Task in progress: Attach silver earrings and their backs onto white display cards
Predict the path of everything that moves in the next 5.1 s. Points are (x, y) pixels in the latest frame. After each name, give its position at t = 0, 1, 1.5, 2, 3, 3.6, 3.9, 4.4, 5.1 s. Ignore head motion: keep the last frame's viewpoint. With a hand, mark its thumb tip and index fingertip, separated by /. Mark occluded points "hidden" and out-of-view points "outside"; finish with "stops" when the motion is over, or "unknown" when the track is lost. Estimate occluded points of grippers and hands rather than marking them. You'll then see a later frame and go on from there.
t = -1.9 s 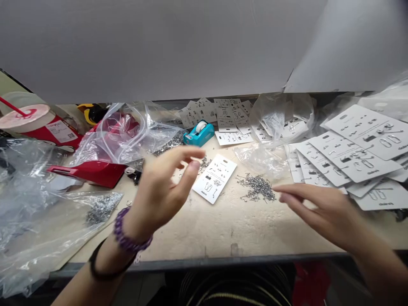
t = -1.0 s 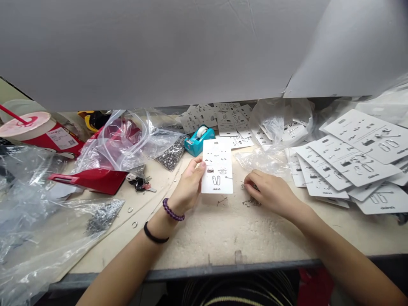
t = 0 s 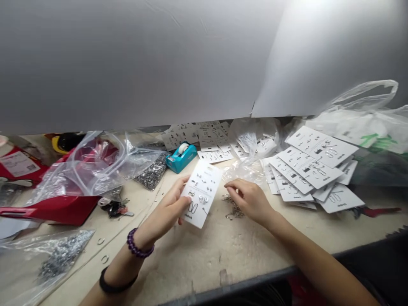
white earring display card: (200, 193) (190, 174) (200, 175) (213, 178) (194, 170) (211, 180) (214, 181) (204, 178) (165, 165)
left hand: (194, 197)/(195, 177) (189, 184)/(179, 166) (200, 193)/(189, 171) (209, 203)/(204, 177) (192, 190)/(184, 169) (207, 203)/(202, 178) (207, 206)/(203, 181) (199, 192)/(193, 177) (170, 178)/(168, 171)
right hand: (230, 187)/(225, 188) (224, 195)/(224, 200) (226, 190)/(224, 189) (214, 202)/(214, 188) (221, 218)/(219, 219) (212, 199)/(209, 203) (212, 200)/(208, 203) (235, 197)/(226, 194) (203, 189)/(202, 191)

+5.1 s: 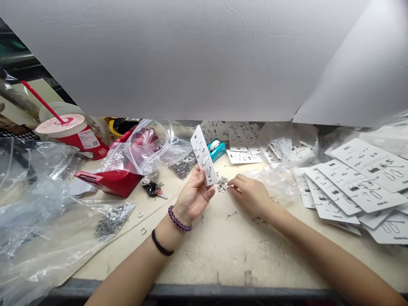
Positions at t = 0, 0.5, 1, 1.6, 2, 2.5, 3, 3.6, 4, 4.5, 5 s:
white earring display card: (204, 156) (211, 170) (209, 177) (214, 189) (208, 178) (213, 188) (223, 195) (219, 195) (221, 197) (223, 202) (237, 185)
left hand: (207, 170)/(205, 163) (218, 185)/(217, 174) (220, 188)/(217, 177) (224, 192)/(227, 192) (218, 188)/(214, 180) (222, 192)/(218, 186) (231, 201)/(226, 192) (237, 200)/(229, 203) (237, 209)/(229, 201) (236, 207)/(231, 200) (234, 194)/(235, 189)
right hand: (232, 186)/(230, 188) (234, 193)/(237, 198) (238, 195)/(236, 196) (239, 199)/(235, 200) (236, 195)/(234, 199) (237, 188)/(233, 192) (235, 195)/(230, 198) (233, 195)/(227, 199) (236, 197)/(231, 199) (236, 203)/(235, 208) (276, 192)/(273, 197)

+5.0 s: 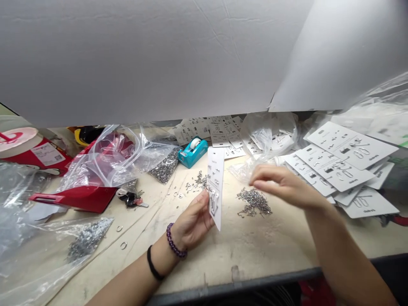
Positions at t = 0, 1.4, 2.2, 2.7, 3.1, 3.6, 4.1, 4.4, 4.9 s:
white earring display card: (215, 185) (216, 176) (229, 229) (192, 166) (193, 170) (196, 179) (196, 179) (198, 176) (192, 173)
left hand: (211, 196)/(214, 189) (219, 204)/(213, 179) (215, 211)/(208, 203) (199, 187)/(198, 173) (197, 184)/(198, 180) (204, 191)/(201, 187) stops
right hand: (252, 187)/(251, 192) (229, 200)/(228, 200) (237, 196)/(225, 191) (271, 164)/(266, 167) (256, 167)/(252, 173) (256, 167)/(254, 172) (264, 170)/(262, 173) (263, 168)/(262, 174) (263, 163)/(264, 168)

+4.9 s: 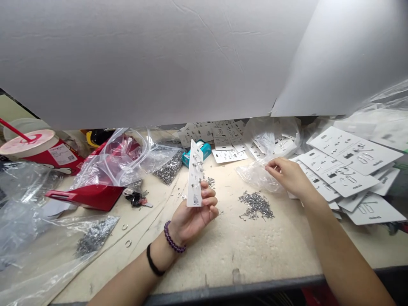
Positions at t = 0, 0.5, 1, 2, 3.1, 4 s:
white earring display card: (196, 174) (208, 186) (216, 185) (223, 189) (223, 211) (218, 226)
left hand: (204, 191)/(203, 185) (216, 200)/(213, 192) (220, 201)/(216, 200) (222, 199)/(224, 196) (227, 217)/(225, 231) (205, 210)/(208, 206)
right hand: (265, 166)/(266, 171) (238, 185)/(234, 189) (227, 199)/(223, 203) (226, 200)/(223, 206) (238, 202)/(237, 206) (222, 209)/(219, 214)

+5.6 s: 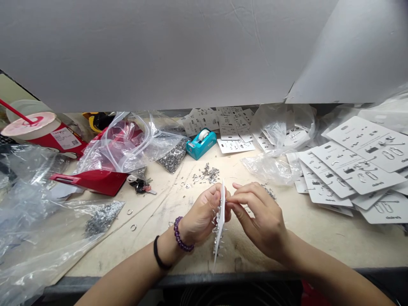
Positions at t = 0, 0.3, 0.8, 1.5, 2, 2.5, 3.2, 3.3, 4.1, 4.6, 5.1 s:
white earring display card: (222, 221) (226, 221) (223, 220) (223, 222) (224, 223) (224, 223) (225, 225) (224, 225) (230, 225) (223, 224) (223, 216)
right hand: (232, 205)/(228, 205) (233, 201)/(228, 204) (232, 200)/(228, 205) (233, 202)/(228, 201) (232, 201)/(228, 203) (233, 203)/(228, 207) (234, 202)/(229, 207) (233, 202)/(229, 206) (232, 205)/(227, 210) (231, 203)/(229, 204) (261, 180)/(256, 181)

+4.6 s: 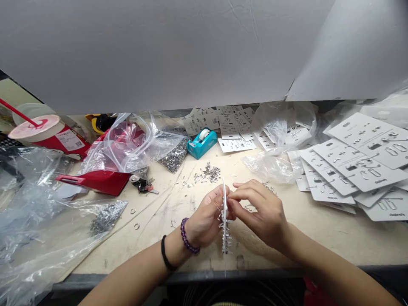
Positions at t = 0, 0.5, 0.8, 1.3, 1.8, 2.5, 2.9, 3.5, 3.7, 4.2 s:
white earring display card: (224, 222) (224, 214) (222, 192) (230, 175) (239, 174) (230, 163) (229, 218) outside (367, 147) (378, 147)
left hand: (230, 194)/(226, 200) (226, 187)/(224, 191) (214, 176)/(217, 171) (213, 176)/(212, 162) (227, 183)/(217, 172) (221, 181)/(219, 180) (218, 193)/(218, 187) (215, 189)/(221, 186) (219, 190)/(224, 189) (219, 191)/(227, 189)
right hand: (232, 201)/(230, 202) (261, 178)/(256, 179) (282, 160)/(277, 160) (245, 195)/(243, 196) (265, 171)/(258, 171) (243, 185)/(237, 177) (252, 191)/(246, 195) outside (396, 150)/(386, 148) (283, 143)/(277, 142)

